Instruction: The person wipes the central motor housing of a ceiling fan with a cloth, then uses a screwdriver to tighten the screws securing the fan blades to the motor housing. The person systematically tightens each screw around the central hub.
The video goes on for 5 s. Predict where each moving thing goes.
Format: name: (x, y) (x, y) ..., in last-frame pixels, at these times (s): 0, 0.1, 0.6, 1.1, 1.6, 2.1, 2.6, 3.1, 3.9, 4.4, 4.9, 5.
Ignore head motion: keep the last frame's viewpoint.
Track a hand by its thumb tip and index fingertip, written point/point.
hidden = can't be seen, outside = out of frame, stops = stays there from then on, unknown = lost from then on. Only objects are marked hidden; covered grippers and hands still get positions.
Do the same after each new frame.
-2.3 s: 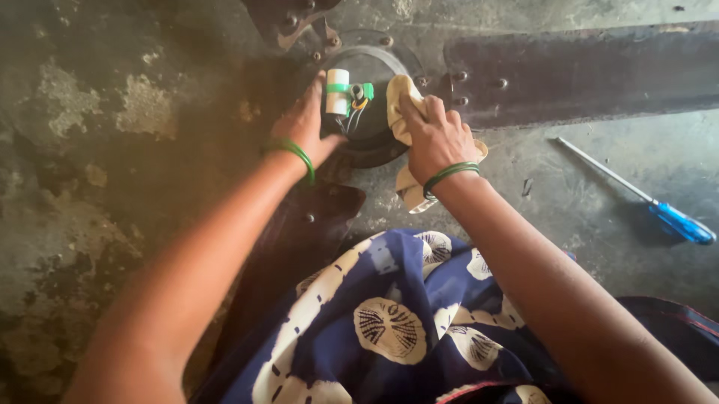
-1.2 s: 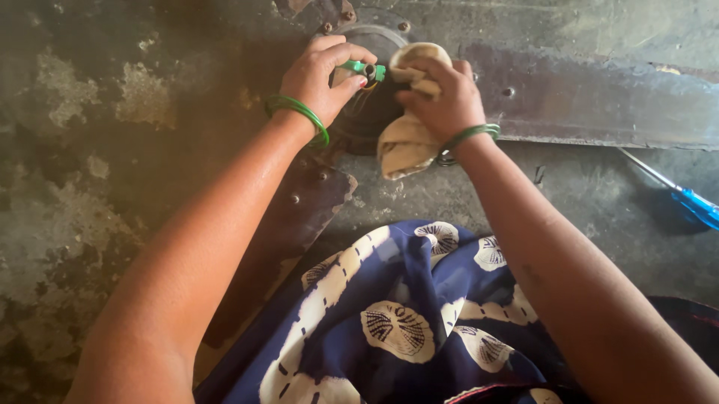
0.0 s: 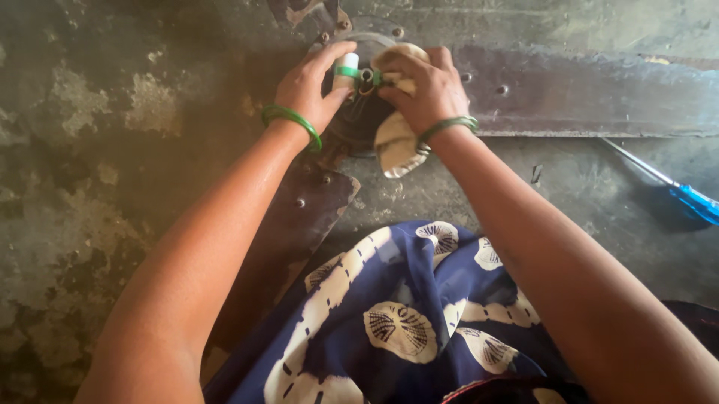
beige cloth: (398, 121) (419, 124) (507, 124) (506, 119) (584, 110) (498, 79) (643, 105) (680, 101) (587, 90) (563, 77) (419, 100) (420, 102)
three-blade brown ceiling fan: (364, 92) (365, 93) (365, 87) (363, 86) (365, 86) (365, 84) (369, 82) (369, 79) (361, 85) stops
left hand: (348, 89)/(351, 42) (348, 89)/(340, 38) (406, 148)/(417, 119) (400, 152)/(408, 122) (400, 146)/(411, 117) (402, 139)/(411, 111) (404, 138)/(413, 112) (402, 133)/(413, 110) (395, 137)/(406, 113) (387, 152)/(393, 117) (378, 144)/(392, 108) (375, 144)/(389, 110)
right hand: (384, 97)/(389, 64) (409, 100)/(413, 69) (515, 86)/(501, 68) (509, 109)/(487, 90) (592, 85)/(580, 60) (484, 112)/(482, 79) (644, 108)/(650, 75) (684, 106)/(700, 73) (580, 111)/(606, 69) (569, 64)/(573, 48) (420, 112)/(429, 70) (415, 122)/(425, 84)

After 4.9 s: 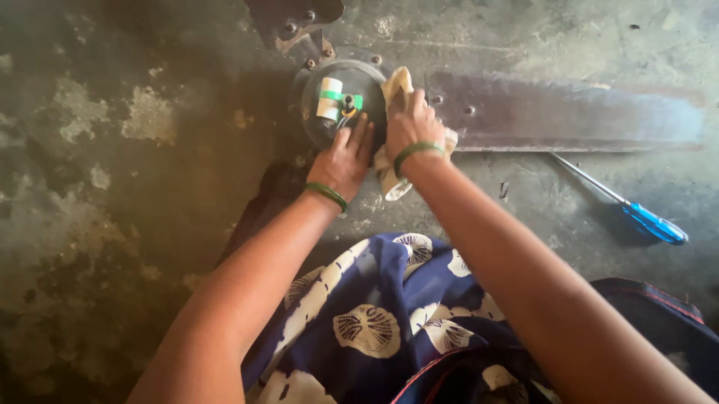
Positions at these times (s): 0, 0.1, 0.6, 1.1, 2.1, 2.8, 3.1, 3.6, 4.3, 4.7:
beige cloth: (395, 118) (396, 120) (414, 232) (362, 55) (322, 88) (329, 47) (306, 69) (271, 160) (139, 172) (330, 181)
three-blade brown ceiling fan: (346, 108) (346, 104) (358, 102) (356, 105) (354, 97) (365, 103) (359, 106) (358, 101) (349, 98) (366, 93)
left hand: (356, 157)/(369, 124) (353, 157)/(367, 125) (354, 156)/(371, 129) (356, 158)/(372, 127) (319, 66)/(289, 24) (326, 67)/(341, 53) (312, 89)/(320, 77) (289, 169)/(280, 154) (124, 154)/(129, 125) (321, 165)/(326, 131)
right hand: (396, 129)/(405, 91) (391, 138)/(401, 103) (392, 199)/(384, 183) (375, 79)/(348, 50) (404, 111)/(383, 70) (420, 134)/(396, 79) (416, 130)/(394, 77) (415, 128)/(393, 75) (406, 126)/(392, 81) (355, 210)/(363, 118)

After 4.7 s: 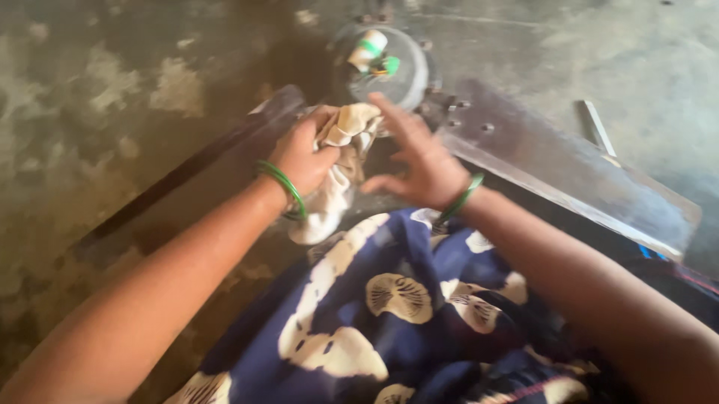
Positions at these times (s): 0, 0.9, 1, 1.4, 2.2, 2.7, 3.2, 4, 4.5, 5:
beige cloth: (342, 163) (563, 181) (590, 194) outside (665, 162) (578, 154) (562, 158) (596, 162) outside outside
three-blade brown ceiling fan: (382, 72) (373, 87) (369, 82) (371, 85) (371, 85) (367, 83) (365, 84) (365, 82) (374, 75) (380, 72)
left hand: (333, 146)/(339, 113) (430, 161)/(458, 115) (429, 146)/(458, 112) (427, 147)/(457, 113) (421, 166)/(440, 116) (375, 147)/(366, 88) (375, 143)/(366, 81) (385, 151)/(379, 89) (423, 149)/(421, 115) (457, 138)/(454, 111)
right hand: (368, 188)/(379, 96) (538, 193)/(521, 143) (572, 209)/(548, 165) (687, 253)/(656, 207) (615, 183)/(601, 127) (532, 188)/(505, 132) (532, 184)/(499, 134) (559, 178)/(532, 138) (688, 234)/(681, 201) (704, 274)/(717, 249)

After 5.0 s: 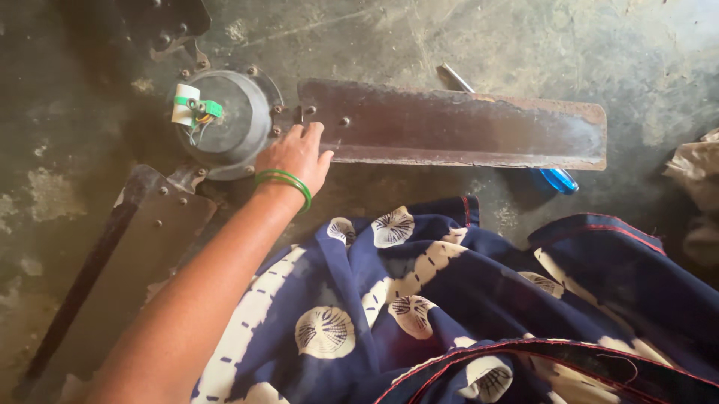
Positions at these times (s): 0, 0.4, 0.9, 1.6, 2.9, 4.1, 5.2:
beige cloth: (703, 238) (672, 235) stops
blue-handled screwdriver: (553, 177) (553, 177) (550, 178) (627, 94) (316, 17) (204, 179) (249, 157)
three-blade brown ceiling fan: (227, 119) (222, 120) (224, 122) (213, 132) (170, 150) stops
left hand: (328, 154)/(315, 129) (336, 154)/(326, 132) (334, 148)/(324, 127) (352, 145)/(342, 125) (296, 22)/(277, 15) (195, 174)/(186, 171) (136, 191)/(144, 182)
right hand: (622, 193)/(629, 163) (606, 195)/(625, 169) (560, 198)/(567, 191) (599, 146)/(599, 124) (436, 6)/outside (274, 194)/(256, 154) (338, 149)/(311, 118)

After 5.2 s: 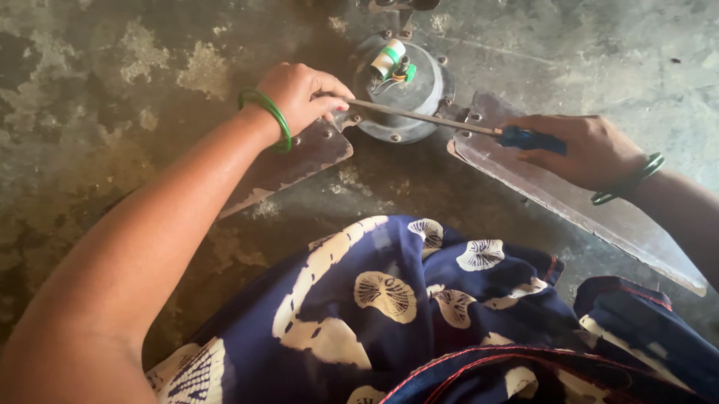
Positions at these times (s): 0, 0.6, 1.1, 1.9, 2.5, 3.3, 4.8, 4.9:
blue-handled screwdriver: (461, 126) (494, 124) (544, 118) (573, 115) (549, 82) (521, 59) (526, 37) (526, 37)
three-blade brown ceiling fan: (398, 88) (398, 88) (398, 88) (398, 88) (393, 79) (397, 73) stops
left hand: (340, 103)/(345, 99) (348, 91)/(349, 93) (233, 45)/(254, 3) (417, 98)/(419, 78) (417, 135)/(425, 99) (401, 124)/(429, 91) (407, 120)/(435, 90) (407, 122)/(434, 91)
right hand: (521, 160)/(509, 123) (537, 164)/(526, 124) (584, 163)/(581, 128) (602, 170)/(591, 133) (533, 124)/(536, 111) (494, 104)/(502, 108) (489, 84)/(505, 96) (489, 83)/(507, 96)

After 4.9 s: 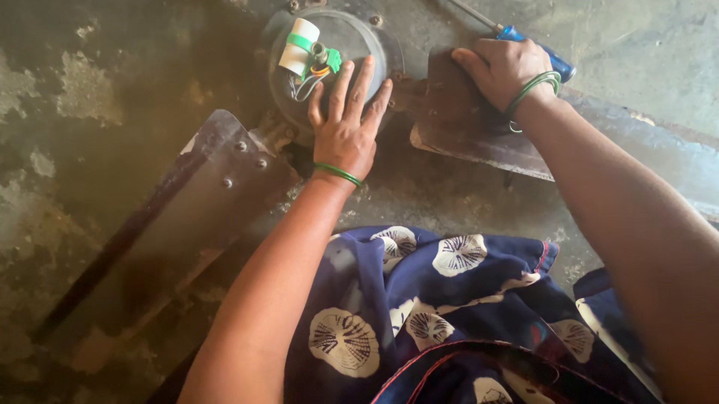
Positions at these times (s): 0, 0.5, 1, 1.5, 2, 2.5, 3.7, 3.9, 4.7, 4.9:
blue-handled screwdriver: (501, 30) (501, 30) (501, 30) (501, 30) (501, 30) (501, 30) (568, 187) (536, 158) (505, 4) (497, 7)
three-blade brown ceiling fan: (330, 72) (329, 71) (327, 77) (327, 88) (328, 90) (331, 85) (320, 95) stops
left hand: (364, 123)/(388, 82) (363, 126)/(388, 84) (367, 122)/(389, 84) (365, 129)/(386, 92) (366, 128)/(387, 93) (366, 129)/(389, 93) (409, 118)/(436, 75) (421, 98)/(430, 89) (405, 77)/(410, 60) (408, 73)/(415, 59)
right hand: (457, 55)/(482, 66) (455, 55)/(475, 59) (445, 157)/(432, 95) (457, 134)/(435, 102) (429, 168)/(431, 110) (412, 80)/(412, 74) (529, 152)/(515, 153) (539, 133)/(491, 119) outside outside

